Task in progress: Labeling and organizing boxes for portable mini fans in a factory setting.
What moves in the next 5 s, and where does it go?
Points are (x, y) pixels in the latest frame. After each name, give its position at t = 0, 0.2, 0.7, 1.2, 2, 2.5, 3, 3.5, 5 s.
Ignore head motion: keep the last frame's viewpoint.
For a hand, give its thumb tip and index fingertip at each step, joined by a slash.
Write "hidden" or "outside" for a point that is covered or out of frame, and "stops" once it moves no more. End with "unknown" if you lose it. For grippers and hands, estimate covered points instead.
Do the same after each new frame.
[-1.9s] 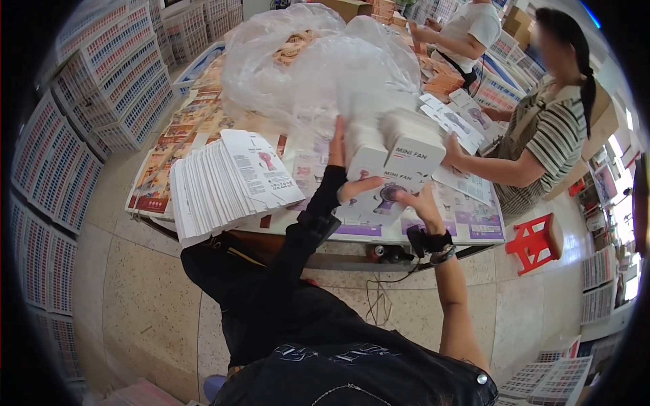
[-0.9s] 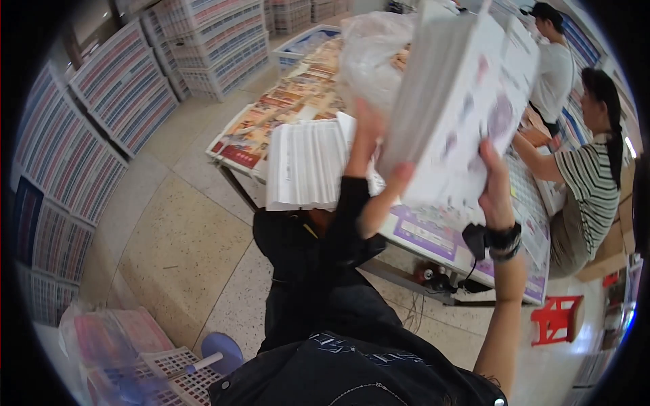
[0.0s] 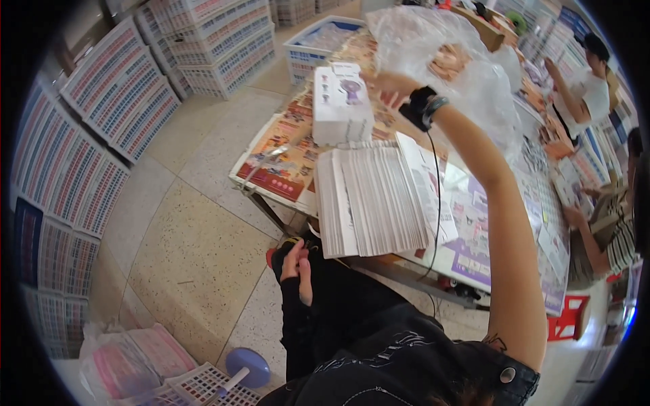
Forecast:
stack of flat white boxes with pink fan print: (378, 198) (380, 198) (393, 198) (509, 236) (542, 269) (557, 280) (550, 280) (558, 282) (561, 310)
left hand: (303, 257)/(299, 241) (296, 237)/(305, 228) (376, 228)/(382, 206) (508, 235)/(495, 223) (521, 295)/(537, 260) (531, 311)/(548, 284) (522, 303)/(539, 286) (518, 301)/(536, 272) (381, 304)/(384, 289)
right hand: (357, 78)/(369, 92) (419, 143)/(437, 157) (432, 200)/(430, 190) (524, 255)/(520, 239) (556, 292)/(556, 275) (577, 301)/(574, 291) (567, 302)/(565, 295) (555, 294)/(565, 279) outside

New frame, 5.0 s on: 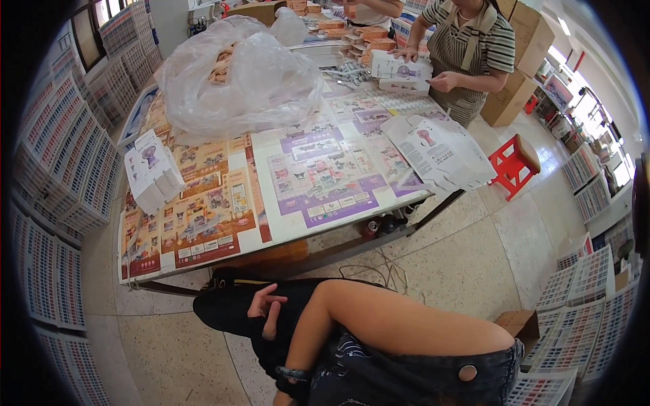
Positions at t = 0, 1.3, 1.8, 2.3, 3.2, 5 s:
left hand: (278, 301)/(274, 286) (108, 388)/(100, 379) unknown
right hand: outside outside outside outside outside (278, 320)/(264, 313)

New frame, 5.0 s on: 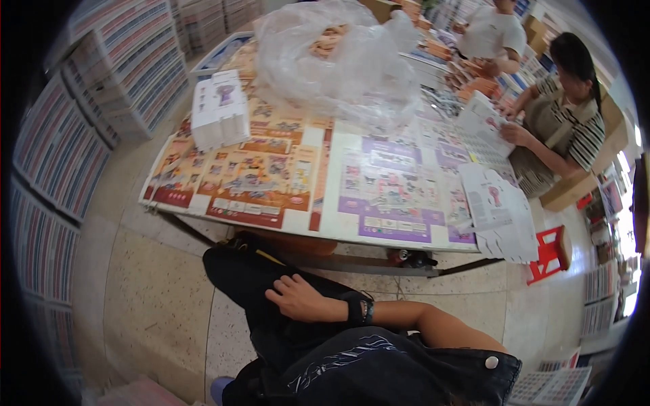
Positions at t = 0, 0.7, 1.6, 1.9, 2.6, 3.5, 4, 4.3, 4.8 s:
stack of flat white boxes with purple fan print: (220, 108) (220, 108) (218, 111) (240, 135) (296, 184) (330, 190) (374, 173) (399, 161) (381, 166)
thin bundle of flat white mini fan boxes: hidden hidden hidden hidden hidden (265, 189) (294, 205) (291, 205) (331, 182)
right hand: (281, 306)/(270, 294) (316, 325)/(288, 308) (231, 97)/(229, 110) (260, 129)/(256, 137) (341, 176)/(335, 175) (368, 189)/(364, 182) (391, 174)/(390, 158) (406, 162)/(406, 143) (377, 174)/(376, 131)

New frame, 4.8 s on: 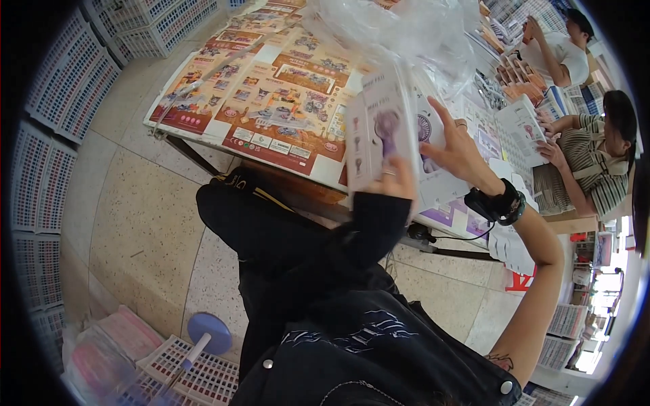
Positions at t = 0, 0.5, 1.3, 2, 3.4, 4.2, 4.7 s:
stack of flat white boxes with purple fan print: (432, 137) (394, 138) (347, 105) (326, 82) (325, 88) (306, 94) (342, 75)
left hand: (387, 182)/(378, 161) (400, 207)/(391, 172) (309, 149)/(304, 97) (320, 137)/(247, 62) (310, 140)/(280, 74) (291, 145)/(261, 98) (313, 141)/(277, 84)
right hand: (427, 144)/(437, 101) (404, 142)/(422, 95) (394, 163)/(402, 58) (339, 124)/(336, 74) (309, 46)/(360, 40) outside/(329, 25) (476, 85)/outside

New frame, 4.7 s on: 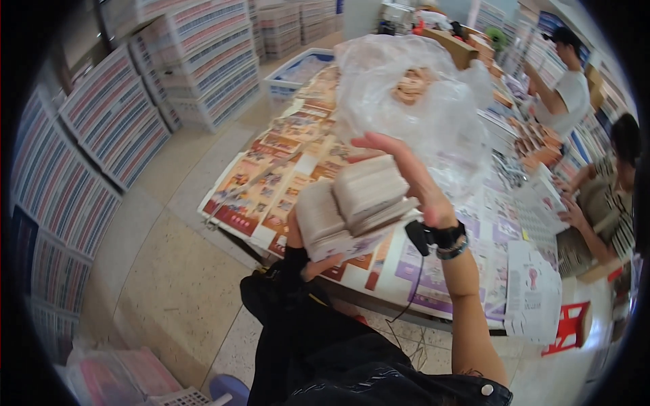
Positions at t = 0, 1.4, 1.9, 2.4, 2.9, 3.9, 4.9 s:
stack of flat white boxes with purple fan print: (353, 208) (350, 213) (346, 209) (331, 201) (354, 204) hidden hidden
left hand: (336, 256)/(305, 205) (342, 250)/(300, 197) (330, 243)/(301, 202) (324, 236)/(316, 207) (330, 217)/(329, 210) (299, 389)/(295, 395) (297, 390)/(286, 391)
right hand: (447, 225)/(366, 129) (375, 133)/(360, 145) (353, 240)/(344, 211) (354, 209)/(346, 199) (370, 198)/(377, 199) (235, 356)/(217, 353) (240, 346)/(214, 341)

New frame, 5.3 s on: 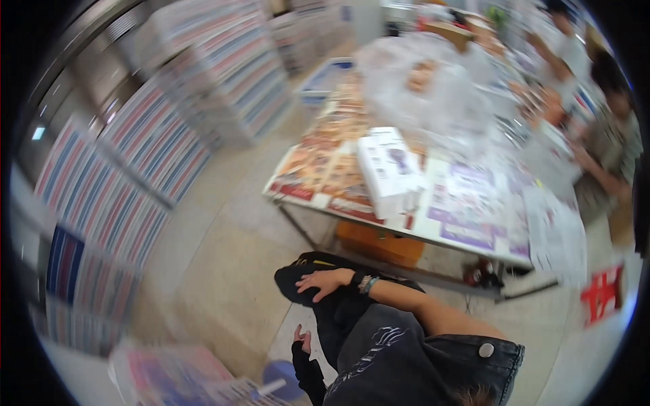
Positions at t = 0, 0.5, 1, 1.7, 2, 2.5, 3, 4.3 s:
left hand: (308, 331)/(296, 324) (327, 270)/(310, 254) (357, 250)/(344, 232) (356, 250)/(341, 234) (333, 267)/(315, 253) (329, 268)/(309, 253) (341, 265)/(319, 248) (338, 275)/(313, 260)
right hand: (316, 304)/(298, 293) (343, 298)/(327, 280) (363, 290)/(346, 255) (356, 290)/(339, 256) (353, 295)/(333, 266) (401, 296)/(390, 272) (504, 249)/(502, 238) (510, 174)/(515, 175)

